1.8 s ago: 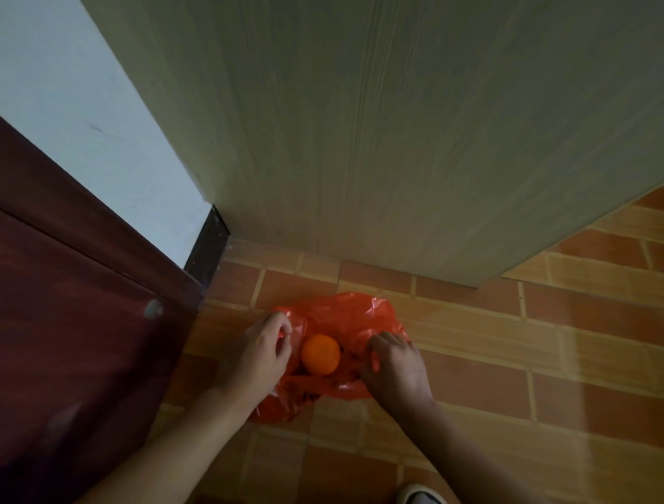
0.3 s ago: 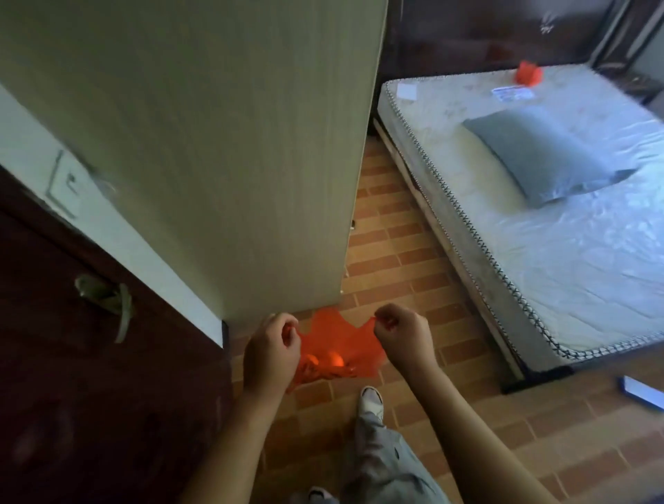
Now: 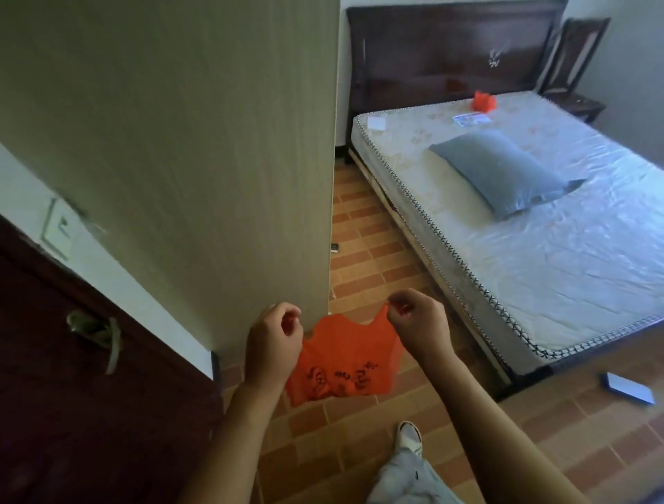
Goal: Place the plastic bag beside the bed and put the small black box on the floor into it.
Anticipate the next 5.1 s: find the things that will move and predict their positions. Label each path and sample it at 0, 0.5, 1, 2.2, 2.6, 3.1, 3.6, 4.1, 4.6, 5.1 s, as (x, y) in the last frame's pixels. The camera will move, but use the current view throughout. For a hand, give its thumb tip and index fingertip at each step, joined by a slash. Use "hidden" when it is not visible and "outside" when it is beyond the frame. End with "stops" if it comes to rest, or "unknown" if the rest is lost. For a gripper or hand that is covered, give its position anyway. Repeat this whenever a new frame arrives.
red plastic bag: (342, 358) (417, 298) (470, 222) (438, 130) (421, 132) (397, 146) (383, 171) (370, 204) (368, 224) (358, 239)
left hand: (294, 320)/(299, 315) (372, 265)/(378, 260) (432, 199)/(436, 195) (407, 120)/(411, 115) (390, 121)/(391, 118) (375, 154)/(375, 149) (363, 183)/(364, 174) (362, 213)/(363, 207) (358, 222)/(358, 219) (346, 235)/(344, 235)
right hand: (391, 306)/(388, 300) (455, 257)/(451, 253) (501, 200)/(499, 196) (469, 112)/(467, 108) (444, 112)/(440, 109) (417, 136)/(414, 132) (399, 164)/(395, 157) (384, 202)/(380, 199) (371, 216)/(370, 216) (370, 237)/(367, 233)

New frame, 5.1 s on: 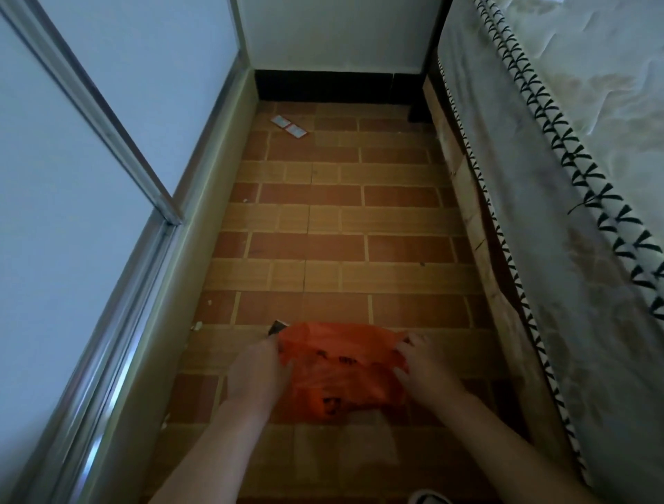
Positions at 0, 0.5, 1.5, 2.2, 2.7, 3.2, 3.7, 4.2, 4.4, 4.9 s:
red plastic bag: (340, 369) (340, 376) (376, 382) (355, 394) (348, 389) (349, 392) (345, 398) (329, 406) (324, 404) (329, 395)
small black box: (277, 327) (277, 327) (277, 327) (277, 327) (277, 327) (277, 327) (277, 327) (275, 344) (277, 346) (355, 373)
left hand: (295, 349)/(291, 344) (313, 353)/(308, 342) (347, 414)/(342, 396) (320, 407)/(317, 388) (328, 414)/(326, 366) (321, 416)/(326, 384) (313, 407)/(316, 380) (289, 416)/(301, 374) (274, 421)/(287, 376) (269, 395)/(270, 352)
right hand: (391, 365)/(386, 343) (346, 342)/(355, 317) (399, 336)/(393, 312) (397, 425)/(388, 350) (357, 441)/(342, 371) (370, 467)/(352, 431) (402, 397)/(354, 365) (288, 346)/(262, 323) (288, 341)/(270, 330) (353, 392)/(350, 358)

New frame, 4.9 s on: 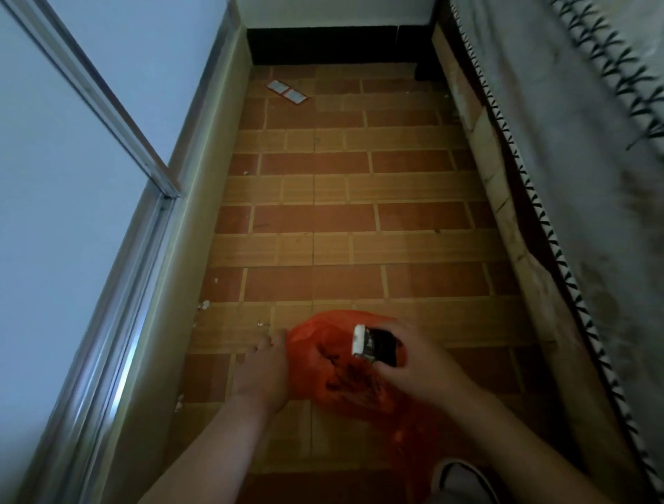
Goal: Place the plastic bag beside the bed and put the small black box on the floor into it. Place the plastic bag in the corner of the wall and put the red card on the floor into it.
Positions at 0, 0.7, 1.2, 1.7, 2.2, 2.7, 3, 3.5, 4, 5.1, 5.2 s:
red plastic bag: (348, 369) (359, 361) (352, 357) (387, 341) hidden hidden hidden hidden hidden outside outside
orange: hidden hidden hidden (388, 368) hidden hidden hidden hidden hidden outside outside
orange: hidden hidden hidden (321, 341) hidden hidden hidden hidden hidden outside outside
small black box: (376, 345) (359, 353) (366, 347) (360, 320) hidden hidden hidden hidden hidden outside outside
left hand: (285, 371)/(283, 328) (282, 341)/(284, 337) (307, 312)/(309, 289) (272, 347)/(282, 324) unknown
right hand: (375, 364)/(370, 329) (382, 450)/(372, 400) (388, 366)/(375, 358) (513, 325)/(492, 319) unknown

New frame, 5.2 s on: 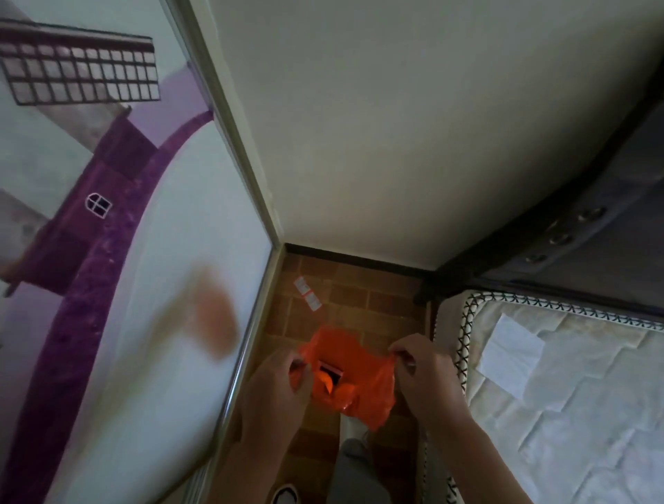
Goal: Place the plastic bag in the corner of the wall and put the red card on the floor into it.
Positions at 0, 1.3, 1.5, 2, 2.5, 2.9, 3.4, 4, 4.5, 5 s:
red plastic bag: (349, 376) (352, 348) (346, 356) (348, 356) (348, 351) (349, 347) (360, 340) (358, 339) (356, 338) (350, 338)
orange: (344, 395) (357, 347) (358, 345) stops
orange: (323, 383) hidden hidden (341, 334) stops
small black box: (331, 373) (350, 336) hidden hidden hidden hidden (352, 335) stops
left hand: (311, 369)/(309, 365) (346, 335)/(341, 337) (340, 345)/(338, 344) (330, 344)/(339, 326) (328, 351)/(333, 328) (322, 345)/(329, 317) (337, 339)/(344, 316) (344, 340)/(348, 326) (347, 340)/(345, 318) (341, 330)/(342, 312)
right hand: (401, 359)/(389, 352) (365, 345)/(361, 338) (349, 348)/(349, 339) (360, 369)/(355, 348) (351, 360)/(355, 340) (353, 364)/(350, 346) (382, 353)/(385, 332) (359, 352)/(364, 334) (365, 348)/(375, 326) (351, 341)/(361, 318)

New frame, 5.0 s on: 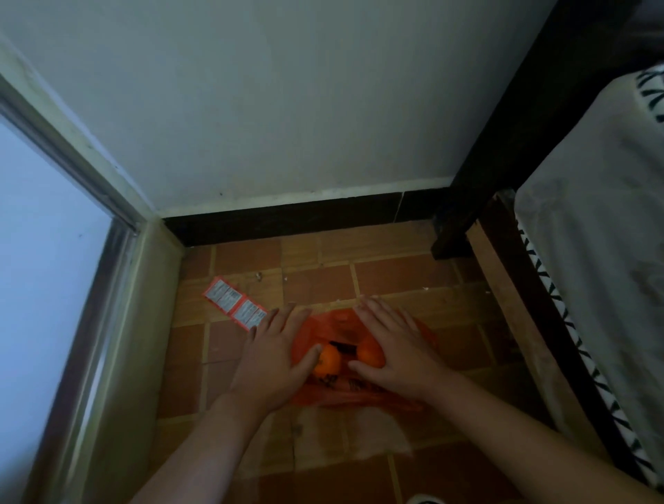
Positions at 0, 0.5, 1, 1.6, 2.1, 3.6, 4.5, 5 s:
red plastic bag: (348, 358) (339, 363) (339, 363) (339, 363) (339, 363) (354, 360) (359, 368) (356, 382)
red and white card: (236, 304) (236, 304) (226, 305) (247, 298) (306, 338) (346, 391) (346, 391) (365, 401)
left hand: (319, 343)/(308, 304) (205, 368)/(199, 337) (165, 403)/(164, 375) (215, 347)/(197, 306) (300, 338)/(304, 331) (283, 358)/(288, 329) (301, 354)/(304, 333) (286, 418)/(291, 381)
right hand: (350, 360)/(355, 301) (254, 312)/(258, 283) (234, 325)/(245, 296) (261, 313)/(260, 310) (315, 342)/(317, 339) (372, 392)/(368, 387) (375, 365)/(374, 349) (410, 374)/(404, 366)

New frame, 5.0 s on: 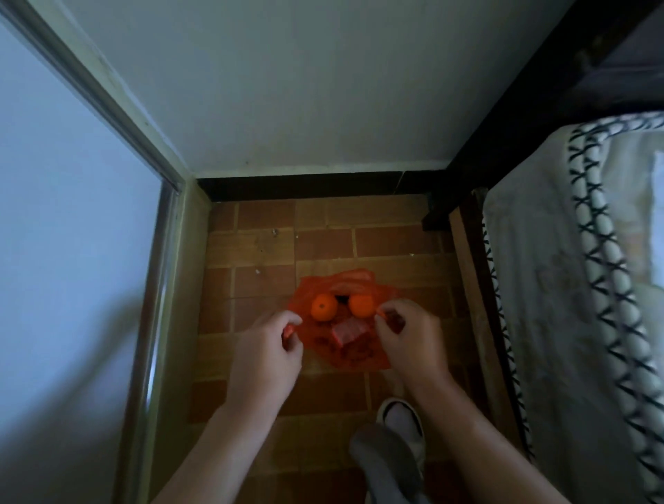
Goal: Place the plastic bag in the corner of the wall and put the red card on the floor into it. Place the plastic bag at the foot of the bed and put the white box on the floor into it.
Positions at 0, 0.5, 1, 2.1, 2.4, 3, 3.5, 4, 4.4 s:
red plastic bag: (344, 320) (345, 420) hidden hidden hidden hidden hidden hidden hidden
orange: (362, 304) outside hidden hidden hidden hidden hidden hidden hidden
orange: (324, 307) outside hidden hidden hidden hidden hidden hidden hidden
small black box: (342, 300) outside hidden hidden hidden hidden hidden hidden hidden
red and white card: (349, 331) outside hidden hidden hidden hidden hidden hidden hidden
left hand: (301, 337)/(304, 316) outside unknown
right hand: (378, 318)/(375, 313) (560, 495)/(570, 493) unknown

